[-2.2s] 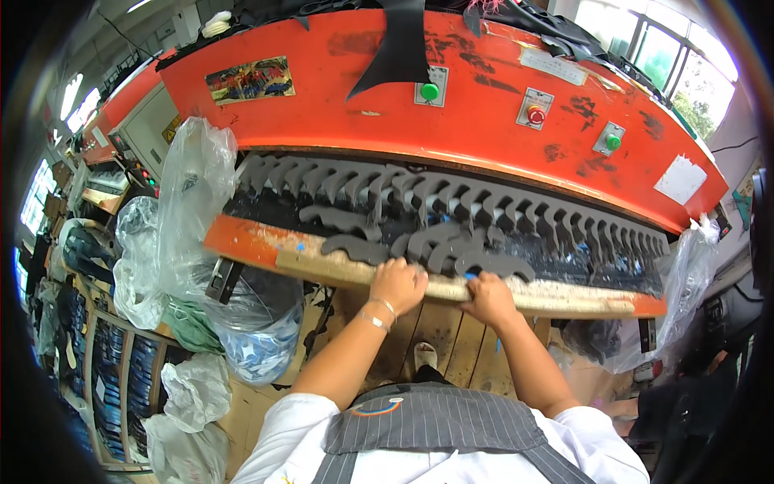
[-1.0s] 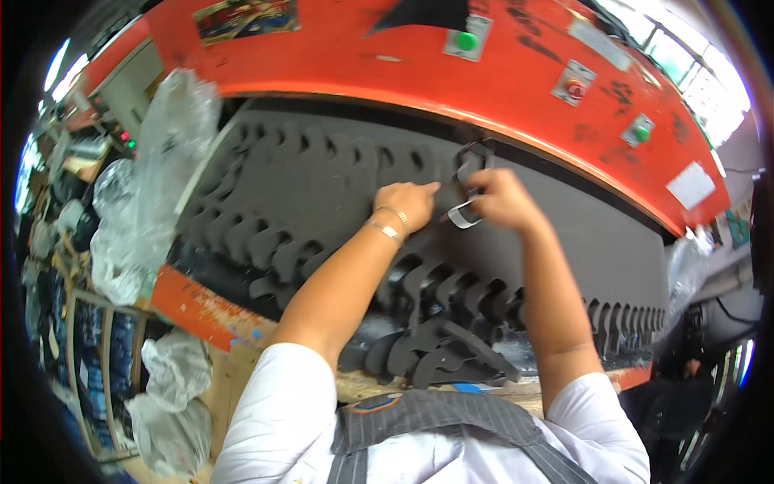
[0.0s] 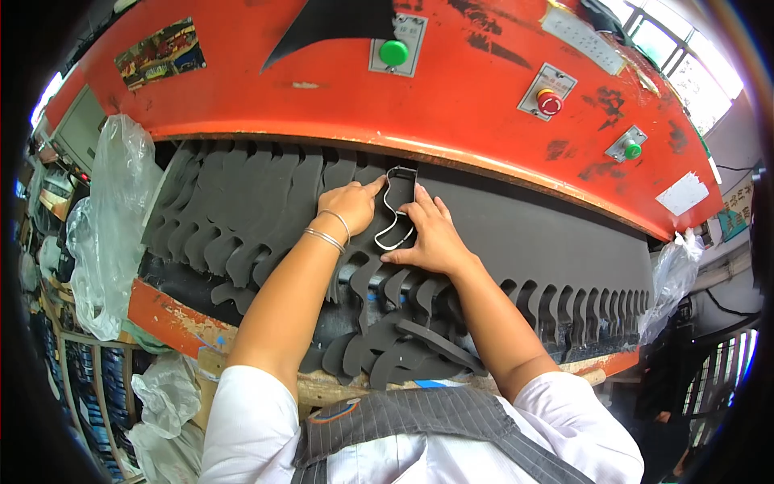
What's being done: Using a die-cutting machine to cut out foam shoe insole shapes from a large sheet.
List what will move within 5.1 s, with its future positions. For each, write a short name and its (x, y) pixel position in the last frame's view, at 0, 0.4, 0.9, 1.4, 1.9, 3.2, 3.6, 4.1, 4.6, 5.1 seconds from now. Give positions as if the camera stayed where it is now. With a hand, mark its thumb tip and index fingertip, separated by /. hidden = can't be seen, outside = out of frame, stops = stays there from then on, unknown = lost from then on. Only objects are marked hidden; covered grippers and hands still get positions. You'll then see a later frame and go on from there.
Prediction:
wavy metal cutting die: (397, 208) (423, 161) hidden hidden hidden (393, 138) (415, 152) (412, 151) (402, 156) (402, 156)
sliding press table with wooden edge: (387, 345) (405, 293) (405, 293) (382, 313) (416, 317) (387, 274) stops
large dark grey foam sheet: (405, 242) (403, 185) stops
left hand: (369, 199)/(380, 182) (442, 82)/(438, 86) (440, 283)/(423, 289) (397, 352)/(384, 350) (374, 362)/(365, 353) (392, 182)/(387, 155) (388, 158)/(395, 149) (386, 157)/(397, 145) (380, 141)/(381, 128) (401, 67)/(385, 81)
right hand: (391, 262)/(402, 208) (666, 149)/(676, 149) (587, 231)/(602, 212) (453, 361)/(450, 333) (456, 362)/(466, 344) (405, 149)/(404, 150) (420, 182)/(415, 172) (406, 204)/(416, 165) (445, 164)/(478, 121) (603, 95)/(626, 99)

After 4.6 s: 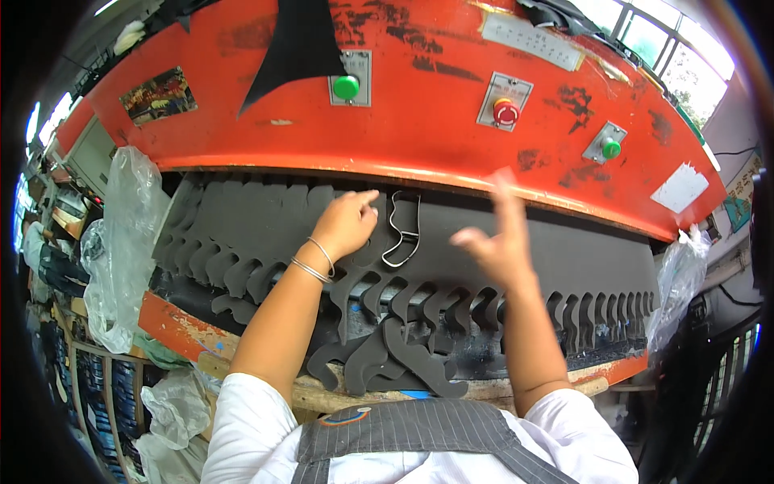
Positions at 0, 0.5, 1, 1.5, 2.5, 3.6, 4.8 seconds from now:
wavy metal cutting die: (403, 227) (403, 227) (403, 227) (403, 227) (403, 227) (451, 226) (455, 337)
sliding press table with wooden edge: (393, 361) (393, 361) (388, 341) (400, 349) (418, 369) stops
left hand: (374, 211)/(375, 192) (378, 128)/(360, 150) (374, 371)/(365, 370) (373, 389)/(364, 390) (392, 269)/(384, 266) (421, 233)/(429, 218) (362, 192)/(365, 191)
right hand: (449, 241)/(489, 181) (640, 130)/(665, 129) (466, 352)/(471, 327) (461, 411)/(471, 390) (435, 297)/(432, 283) (455, 265)/(451, 242) (665, 212)/(688, 197)

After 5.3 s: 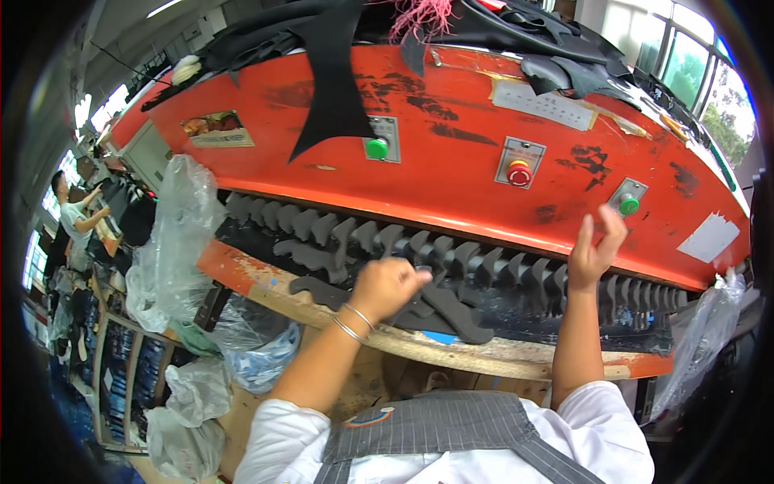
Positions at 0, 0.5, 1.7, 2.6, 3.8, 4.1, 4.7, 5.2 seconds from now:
wavy metal cutting die: (445, 236) (445, 236) (445, 236) (486, 176) (480, 238) stops
sliding press table with wooden edge: (429, 327) (439, 304) (437, 316) (439, 331) (439, 331) (439, 331) (438, 324) (422, 320)
bunch of wavy foam cutouts: (429, 309) (429, 309) (429, 309) (429, 309) (429, 309) (429, 309) (413, 296) (390, 283)
left hand: (425, 273)/(408, 283) (453, 352)/(442, 346) (435, 327)/(419, 326) (463, 216)/(466, 202) (428, 177)/(428, 172) (378, 142)/(367, 157) (413, 350)/(408, 348) (425, 345)/(418, 342)

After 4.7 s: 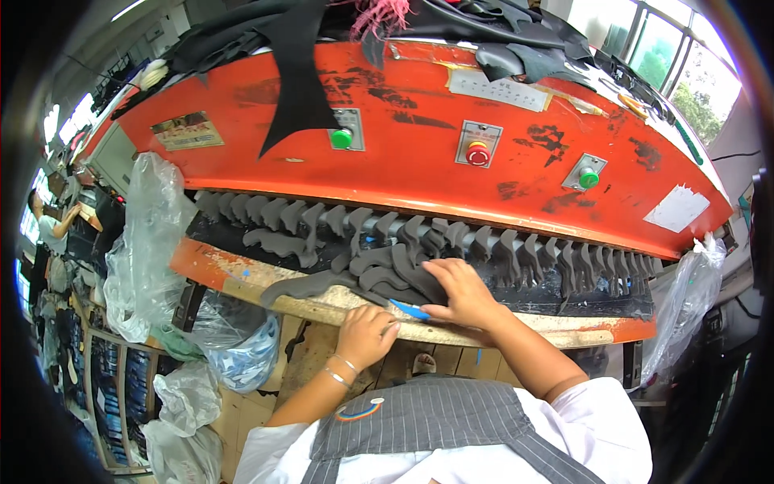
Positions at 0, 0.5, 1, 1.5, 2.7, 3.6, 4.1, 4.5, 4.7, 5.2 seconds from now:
wavy metal cutting die: (453, 220) (453, 220) (453, 220) (453, 220) (453, 220) (453, 220) (453, 220) (453, 220) (447, 201) (438, 186)
sliding press table with wooden edge: (417, 302) (407, 291) (400, 293) (382, 340) (432, 313) stops
bunch of wavy foam cutouts: (393, 276) (371, 266) (330, 278) (285, 303) (698, 250) (637, 229) hidden hidden hidden hidden
left hand: (396, 325)/(392, 324) (407, 321)/(400, 318) (410, 329)/(404, 327) (409, 375)/(398, 369) (499, 309)/(492, 308) (525, 344)/(514, 346) (524, 344)/(518, 344) (440, 250)/(433, 243) (436, 234)/(432, 228) (438, 225)/(424, 191)
right hand: (427, 308)/(427, 264) (392, 285)/(382, 249) (327, 281)/(326, 256) (278, 333)/(269, 289) (691, 248)/(701, 250) (617, 320)/(618, 315) (661, 255)/(659, 250) (558, 245)/(552, 228) (440, 213)/(441, 199) (438, 195)/(433, 192)

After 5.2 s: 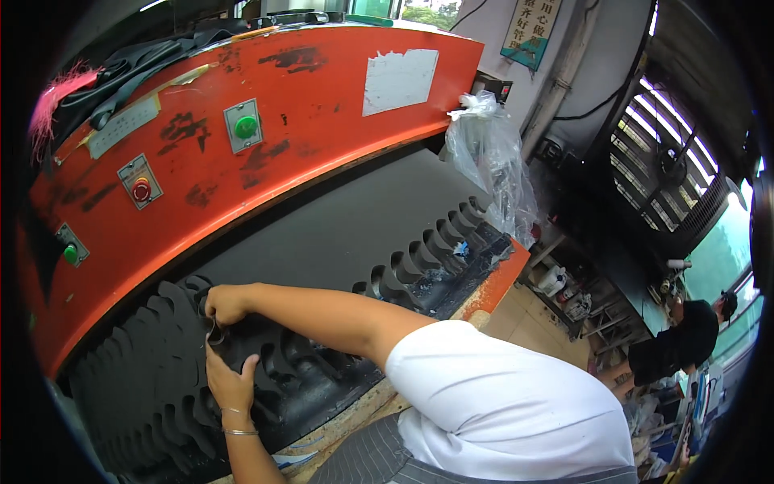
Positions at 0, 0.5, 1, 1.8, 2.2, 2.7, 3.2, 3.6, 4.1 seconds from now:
wavy metal cutting die: (212, 317) (242, 305) (242, 309) hidden hidden hidden hidden (235, 301) (233, 275)
sliding press table with wooden edge: (339, 381) (339, 381) (328, 415) (312, 431) (306, 398) (306, 355) (297, 362) (318, 390) (306, 413)
large dark grey foam sheet: (290, 284) (290, 284) (264, 331) (262, 315) stops
left hand: (247, 354)/(207, 332) (237, 316)/(232, 300) (240, 319)/(237, 299) (87, 340)/(98, 354) (319, 422)/(316, 423) (276, 405)/(268, 397) (278, 397)/(268, 390) (317, 417)/(311, 423) (263, 323)/(249, 317)
right hand: (223, 321)/(219, 320) (265, 315)/(255, 310) (284, 361)/(262, 308) (303, 133)/(330, 90) (334, 397)/(314, 387) (329, 404)/(317, 375) (333, 397)/(329, 370) (373, 415)/(365, 392) (264, 299)/(264, 293)

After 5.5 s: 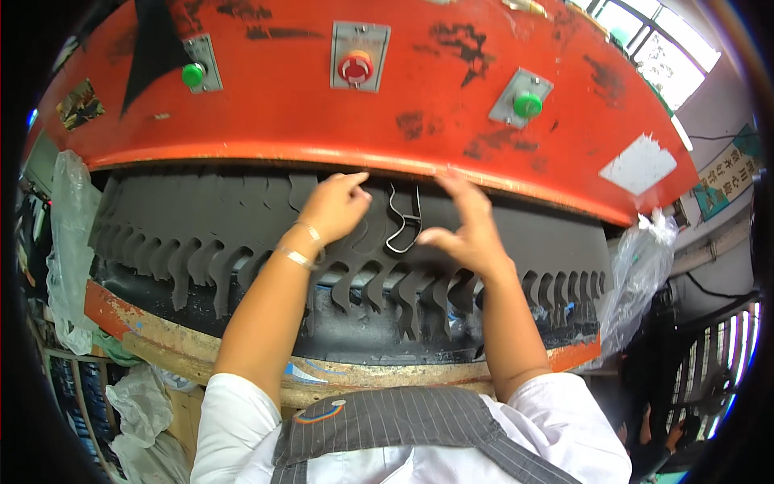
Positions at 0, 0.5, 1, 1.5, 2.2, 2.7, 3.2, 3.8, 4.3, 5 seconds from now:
wavy metal cutting die: (403, 218) (403, 218) (403, 218) (403, 218) (403, 218) (401, 206) (429, 225) (435, 222) (440, 274) hidden
sliding press table with wooden edge: (357, 348) (357, 348) (363, 338) (364, 316) (377, 331) (390, 363) (390, 363) (390, 363) (390, 363) (385, 333)
left hand: (353, 191)/(358, 173) (193, 192)/(192, 214) (390, 392)/(373, 372) (388, 372)/(367, 352) (395, 356)/(369, 361) (421, 246)/(406, 225) (393, 224)/(404, 202) (396, 228)/(406, 202) (139, 167)/(152, 174) (416, 387)/(408, 383)
right hand: (422, 242)/(442, 183) (525, 171)/(574, 148) (410, 401)/(420, 359) (416, 370)/(435, 342) (439, 371)/(443, 348) (408, 229)/(403, 225) (436, 258)/(426, 234) (435, 287)/(438, 235) (538, 172)/(549, 170) (450, 405)/(455, 369)

